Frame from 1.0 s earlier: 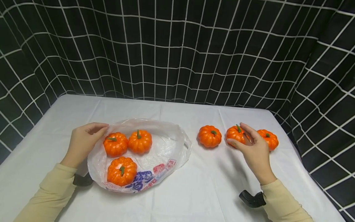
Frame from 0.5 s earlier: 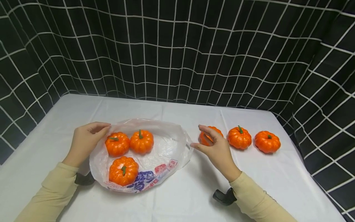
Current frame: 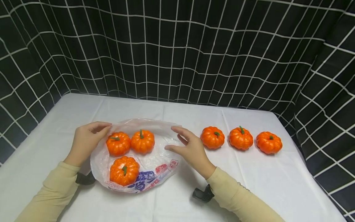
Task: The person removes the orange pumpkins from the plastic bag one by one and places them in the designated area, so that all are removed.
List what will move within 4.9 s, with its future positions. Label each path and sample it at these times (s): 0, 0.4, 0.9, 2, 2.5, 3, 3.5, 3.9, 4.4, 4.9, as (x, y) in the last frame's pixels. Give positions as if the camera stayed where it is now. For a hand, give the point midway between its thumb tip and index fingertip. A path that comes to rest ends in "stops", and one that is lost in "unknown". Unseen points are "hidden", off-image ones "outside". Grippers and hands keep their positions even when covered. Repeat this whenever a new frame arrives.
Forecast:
small orange pumpkin: (143, 142) (143, 142) (143, 142) (143, 141) (145, 143) (153, 149) (169, 152) (186, 154) (202, 160) (212, 167)
right hand: (177, 135) (166, 137) (159, 138) (156, 136) (157, 139) (166, 143) (180, 146) (196, 148) (212, 154) (221, 159)

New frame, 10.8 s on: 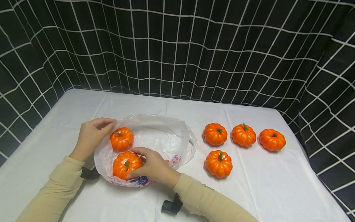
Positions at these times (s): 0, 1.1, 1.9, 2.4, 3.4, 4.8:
small orange pumpkin: (128, 166) (155, 155) (176, 156) (193, 159) (233, 159) (253, 159)
right hand: (140, 158) (167, 148) (187, 149) (203, 152) (242, 152) (260, 153)

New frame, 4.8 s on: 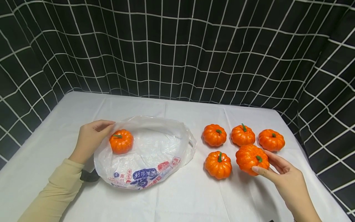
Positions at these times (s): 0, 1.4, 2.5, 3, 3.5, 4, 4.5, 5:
right hand: (259, 153) (260, 155) (260, 156) (260, 156) (259, 148) (214, 138) (171, 136) (148, 136)

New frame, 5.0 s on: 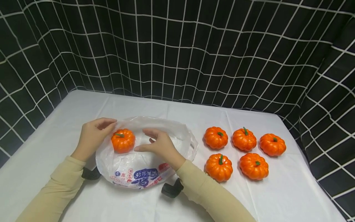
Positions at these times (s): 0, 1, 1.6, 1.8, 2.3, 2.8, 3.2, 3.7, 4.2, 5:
small orange pumpkin: (123, 141) (123, 141) (123, 140) (123, 140) (125, 142) (136, 146) (155, 151) (192, 154) (221, 154) (247, 157)
right hand: (151, 136) (138, 137) (139, 136) (139, 137) (141, 138) (152, 143) (171, 147) (205, 149) (233, 150) (257, 154)

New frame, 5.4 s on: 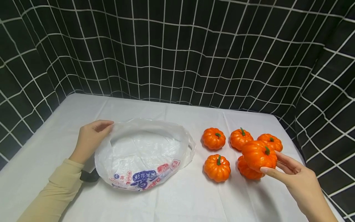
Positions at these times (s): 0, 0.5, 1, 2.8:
small orange pumpkin: (259, 156) (273, 158) (283, 160) hidden
right hand: (269, 153) (282, 156) (290, 157) unknown

